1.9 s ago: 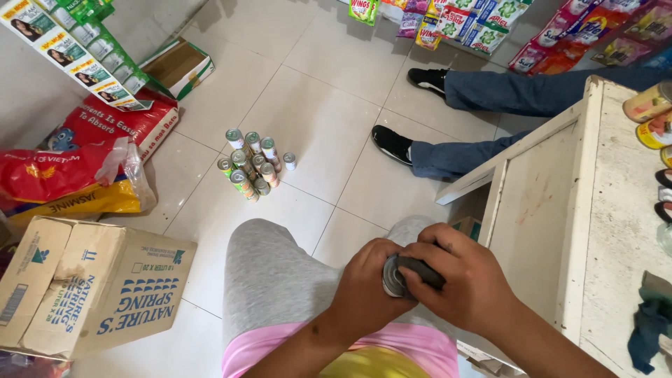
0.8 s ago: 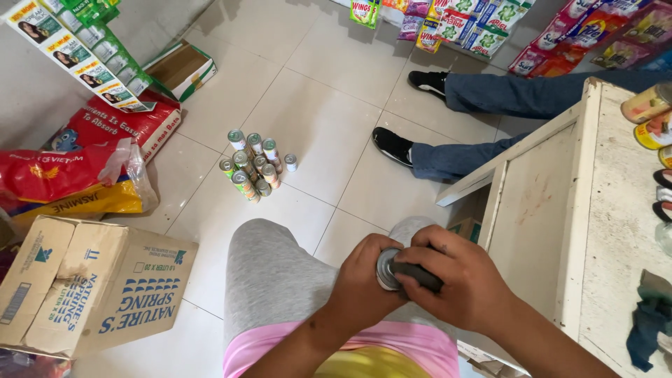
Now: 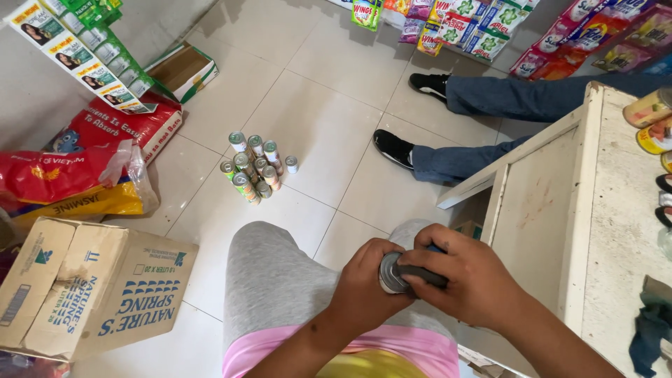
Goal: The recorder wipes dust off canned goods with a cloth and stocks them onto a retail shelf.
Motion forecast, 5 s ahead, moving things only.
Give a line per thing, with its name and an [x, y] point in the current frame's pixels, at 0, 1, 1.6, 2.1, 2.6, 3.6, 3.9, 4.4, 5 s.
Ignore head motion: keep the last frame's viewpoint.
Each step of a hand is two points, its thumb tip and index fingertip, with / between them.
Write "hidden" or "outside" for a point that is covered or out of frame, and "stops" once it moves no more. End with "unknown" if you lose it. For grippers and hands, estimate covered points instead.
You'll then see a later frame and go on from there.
dark blue and gray cloth: [422, 274] [426, 277] [414, 297] [420, 293] [426, 285] [421, 297] [425, 283] [420, 274] [428, 265]
left hand: [418, 290]/[399, 253] [422, 294]/[397, 253] [406, 283]/[394, 252] [411, 287]/[391, 250] [407, 290]/[390, 252] [411, 287]/[393, 251] [412, 283]/[392, 246] [397, 272]/[384, 240] [403, 277]/[391, 246]
right hand: [411, 286]/[403, 264] [413, 287]/[408, 264] [395, 304]/[392, 281] [404, 300]/[401, 278] [415, 298]/[406, 275] [404, 308]/[400, 284] [402, 297]/[403, 280] [400, 286]/[393, 251] [408, 280]/[413, 244]

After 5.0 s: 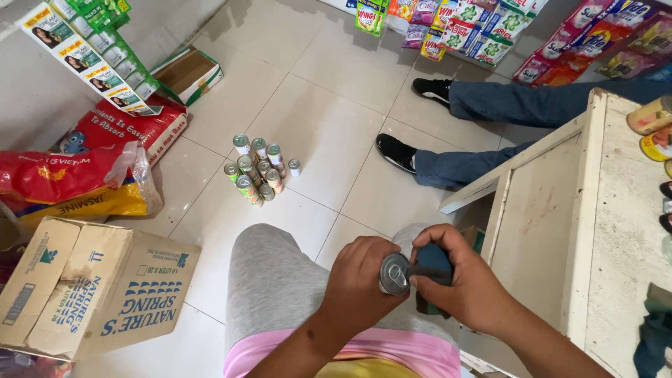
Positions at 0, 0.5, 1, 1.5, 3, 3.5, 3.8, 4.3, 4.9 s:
white Uni-Pak mackerel can: [394, 274] [393, 273] [400, 288] [393, 275] [393, 272] [398, 279] [394, 276] [389, 276] [389, 277]
dark blue and gray cloth: [432, 269] [427, 274] [429, 279] [430, 273] [437, 266] [418, 306] [438, 290] [452, 273] [448, 275]
left hand: [407, 281]/[395, 249] [402, 280]/[394, 250] [418, 296]/[405, 264] [404, 275]/[390, 253] [409, 279]/[395, 247] [418, 290]/[409, 261] [414, 291]/[402, 254] [409, 294]/[399, 250] [408, 290]/[397, 251]
right hand: [412, 284]/[417, 247] [410, 287]/[416, 254] [413, 284]/[419, 259] [409, 280]/[424, 257] [410, 271]/[430, 247] [403, 311]/[402, 292] [420, 302]/[419, 279] [427, 285]/[439, 255] [424, 290]/[434, 259]

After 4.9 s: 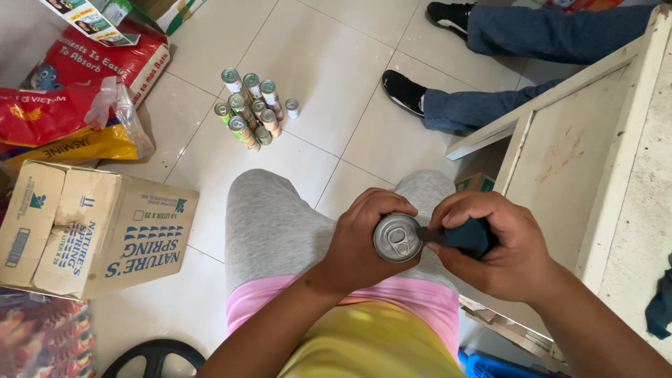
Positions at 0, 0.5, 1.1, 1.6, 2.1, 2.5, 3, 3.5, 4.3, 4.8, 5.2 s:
white Uni-Pak mackerel can: [397, 237] [398, 237] [398, 237] [398, 237] [387, 220] [390, 210] [398, 237] [407, 202] [406, 199] [385, 212] [387, 233]
dark blue and gray cloth: [465, 237] [466, 236] [464, 235] [464, 235] [458, 217] [397, 244] [432, 213] [427, 232] [439, 196] [413, 217] [410, 217]
left hand: [418, 250]/[408, 210] [420, 253]/[410, 210] [419, 251]/[410, 209] [419, 251]/[408, 209] [366, 179]/[404, 204] [362, 172]/[397, 189] [381, 192]/[406, 199] [391, 195]/[414, 190] [409, 166]/[402, 155] [356, 181]/[392, 174] [371, 187]/[418, 186]
right hand: [436, 251]/[450, 221] [436, 250]/[453, 220] [435, 250]/[451, 219] [434, 250]/[450, 219] [440, 222]/[461, 193] [385, 274]/[377, 258] [418, 216]/[428, 175] [414, 232]/[425, 201] [433, 229]/[448, 164] [411, 234]/[406, 169] [395, 265]/[380, 214]

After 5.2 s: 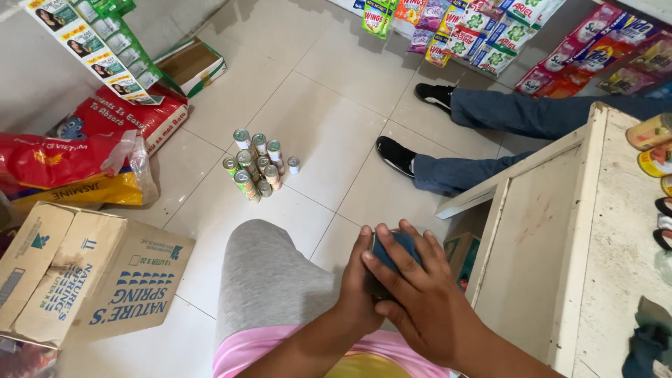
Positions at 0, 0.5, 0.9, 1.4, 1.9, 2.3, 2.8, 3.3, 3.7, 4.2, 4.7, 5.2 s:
white Uni-Pak mackerel can: [374, 275] [378, 289] [392, 300] [383, 282] [384, 281] [371, 254] [391, 280] [389, 271] [381, 263] [391, 283] [382, 254] [381, 256]
dark blue and gray cloth: [393, 257] [383, 252] [391, 266] [396, 255] [387, 260] [378, 267] [399, 250] [395, 270] [391, 274] [404, 260] [391, 292] [392, 283]
left hand: [360, 231]/[403, 232] [357, 233]/[391, 226] [368, 240]/[410, 241] [362, 233]/[404, 235] [357, 230]/[399, 239] [348, 225]/[381, 236] [373, 234]/[403, 239] [365, 227]/[405, 236] [360, 226]/[394, 241] [370, 228]/[408, 241] [355, 219]/[390, 241] [356, 224]/[392, 240]
right hand: [380, 303]/[366, 253] [387, 282]/[371, 243] [394, 289]/[378, 239] [393, 279]/[389, 222] [398, 279]/[384, 237] [383, 295]/[377, 241] [402, 268]/[393, 221] [399, 294]/[391, 247] [396, 301]/[389, 250] [405, 281]/[400, 235] [396, 322]/[385, 272] [396, 311]/[387, 260]

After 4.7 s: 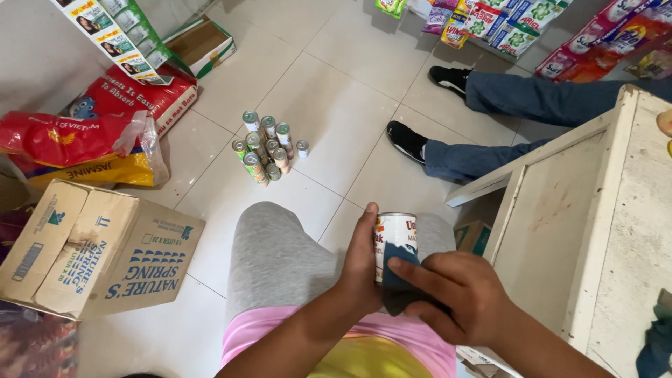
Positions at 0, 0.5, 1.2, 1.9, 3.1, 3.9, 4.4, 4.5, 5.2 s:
white Uni-Pak mackerel can: [395, 244] [393, 246] [394, 266] [401, 277] [390, 247] [391, 247] [392, 243] [391, 243] [390, 261]
dark blue and gray cloth: [403, 281] [405, 272] [412, 261] [420, 255] [402, 275] [402, 274] [403, 272] [403, 271] [409, 255]
left hand: [369, 207]/[404, 231] [369, 212]/[406, 230] [378, 217]/[414, 236] [384, 220]/[427, 240] [365, 214]/[396, 240] [365, 215]/[402, 239] [367, 213]/[403, 237] [368, 213]/[406, 236] [371, 219]/[411, 233]
right hand: [407, 312]/[398, 261] [408, 301]/[401, 249] [410, 289]/[410, 236] [418, 278]/[419, 229] [399, 307]/[396, 253] [401, 306]/[394, 253] [404, 302]/[397, 250] [403, 301]/[396, 249] [405, 275]/[412, 217]

